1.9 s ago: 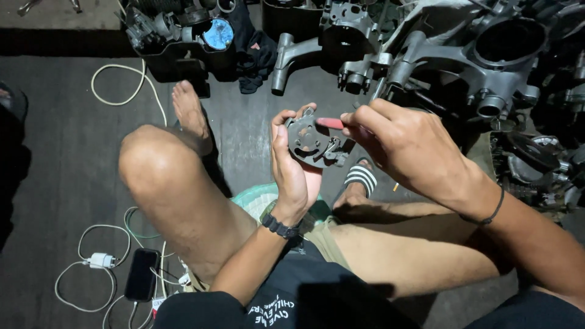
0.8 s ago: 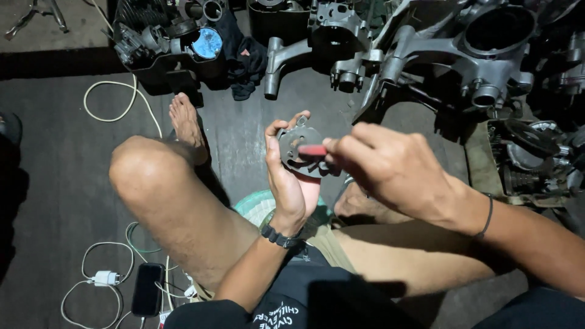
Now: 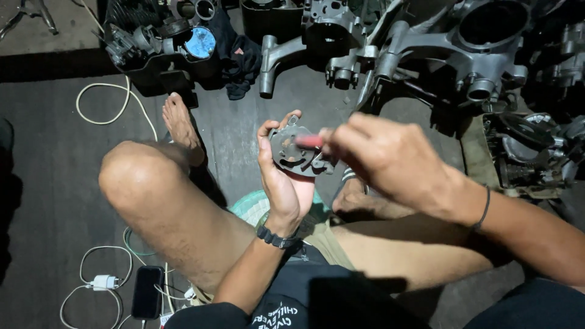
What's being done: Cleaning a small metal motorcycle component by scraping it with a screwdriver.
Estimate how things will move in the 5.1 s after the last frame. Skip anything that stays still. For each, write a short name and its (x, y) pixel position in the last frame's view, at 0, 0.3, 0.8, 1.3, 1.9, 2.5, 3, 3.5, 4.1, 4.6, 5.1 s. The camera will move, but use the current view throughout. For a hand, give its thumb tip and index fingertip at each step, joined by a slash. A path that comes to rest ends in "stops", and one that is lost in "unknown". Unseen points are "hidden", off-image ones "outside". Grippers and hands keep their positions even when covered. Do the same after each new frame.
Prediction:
round gray metal component: (298, 149) (298, 149) (296, 148) (297, 147) (294, 148) (308, 153) (311, 154) (311, 153) (311, 153) (309, 154) (314, 155)
red-handled cleaning tool: (313, 141) (312, 140) (312, 144) (315, 146) (309, 158) (326, 139) (331, 144) (330, 144) (325, 168) (326, 169) (331, 173)
left hand: (263, 141)/(276, 127) (267, 141)/(278, 125) (264, 141)/(275, 126) (265, 139)/(278, 124) (262, 140)/(276, 125) (276, 142)/(287, 126) (278, 141)/(291, 127) (280, 142)/(292, 126) (284, 141)/(296, 127) (283, 142)/(296, 129) (290, 142)/(302, 131)
right hand: (332, 147)/(338, 143) (334, 147)/(338, 140) (331, 153)/(339, 142) (333, 153)/(340, 152) (335, 165)/(335, 157) (341, 135)/(356, 133) (347, 139)/(364, 139) (349, 137)/(365, 139) (353, 163)/(345, 156) (354, 160)/(358, 157) (357, 165)/(353, 160)

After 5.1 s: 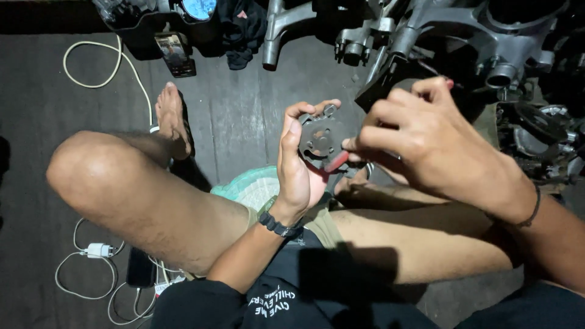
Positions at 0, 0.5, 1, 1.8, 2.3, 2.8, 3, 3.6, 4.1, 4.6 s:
round gray metal component: (323, 140) (323, 140) (326, 138) (325, 137) (329, 140) (327, 139) (326, 138) (325, 135) (325, 134) (313, 129)
red-handled cleaning tool: (340, 160) (340, 154) (334, 157) (335, 142) (339, 144) (336, 142) (335, 142) (336, 139) (340, 141) (335, 134)
left hand: (297, 124)/(311, 112) (294, 124)/(308, 110) (302, 123)/(317, 110) (300, 123)/(315, 109) (306, 123)/(318, 108) (302, 121)/(315, 106) (301, 120)/(314, 105) (301, 121)/(314, 106) (298, 117)/(311, 102) (282, 114)/(298, 101)
right hand: (369, 152)/(365, 147) (369, 146)/(358, 138) (361, 142)/(361, 143) (357, 133)/(361, 131) (362, 137)/(358, 132) (364, 137)/(357, 131) (359, 136)/(353, 130) (362, 133)/(357, 128) (370, 134)/(363, 126) (359, 128)/(352, 120)

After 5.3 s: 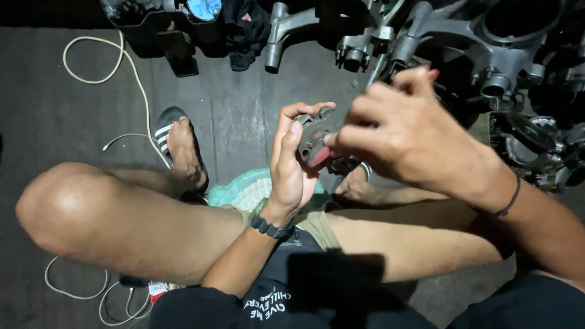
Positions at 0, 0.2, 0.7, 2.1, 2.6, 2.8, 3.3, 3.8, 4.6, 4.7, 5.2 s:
round gray metal component: (318, 140) (322, 144) (327, 147) (328, 144) (328, 145) (329, 150) (326, 145) (327, 145) (330, 147) (327, 145) (324, 143)
red-handled cleaning tool: (322, 154) (335, 136) (345, 132) (325, 158) (327, 155) (335, 139) (346, 129) (347, 129) (343, 137) (328, 164) (331, 158)
left hand: (297, 125)/(311, 111) (301, 125)/(313, 111) (308, 129)/(321, 116) (313, 128)/(330, 119) (309, 127)/(327, 119) (308, 128)/(324, 119) (302, 125)/(319, 115) stops
right hand: (345, 142)/(345, 142) (354, 118)/(364, 120) (361, 116)/(368, 116) (356, 144)/(345, 140) (348, 144)/(341, 136) (353, 121)/(372, 123) (367, 117)/(364, 113) (367, 118)/(368, 115) (363, 126)/(372, 120) (350, 177)/(350, 150) (362, 138)/(345, 135)

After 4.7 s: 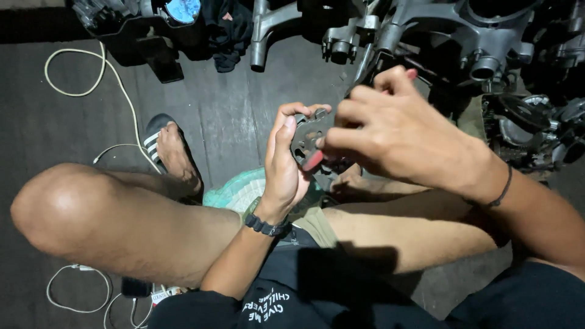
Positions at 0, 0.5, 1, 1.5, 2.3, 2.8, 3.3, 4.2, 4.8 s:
round gray metal component: (314, 140) (310, 138) (311, 139) (314, 139) (314, 139) (312, 137) (310, 138) (314, 140) (319, 125)
red-handled cleaning tool: (315, 159) (318, 152) (321, 138) (328, 121) (327, 124) (325, 133) (320, 143) (329, 128) (376, 93)
left hand: (290, 120)/(306, 114) (290, 120)/(304, 114) (286, 118)/(302, 112) (289, 116)/(305, 109) (289, 118)/(305, 110) (287, 118)/(302, 109) (289, 118)/(302, 110) (291, 119)/(306, 110) (342, 132)/(340, 116)
right hand: (338, 170)/(336, 143) (348, 130)/(330, 129) (344, 121)/(342, 116) (345, 108)/(347, 104) (345, 113)/(347, 107) (342, 123)/(341, 110) (348, 127)/(340, 119) (346, 115)/(352, 110) (391, 83)/(399, 81)

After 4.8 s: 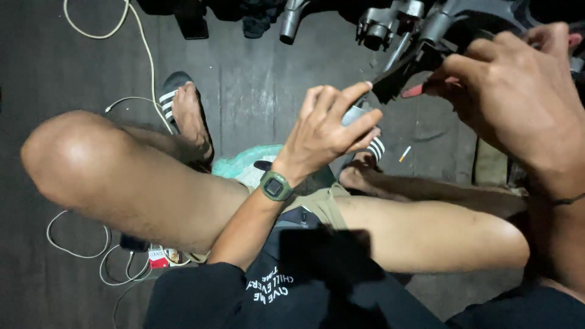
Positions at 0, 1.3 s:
red-handled cleaning tool: (419, 90) (371, 105)
left hand: (376, 126)/(378, 109) (333, 91)/(352, 88)
right hand: (437, 81)/(447, 81) (390, 92)/(412, 95)

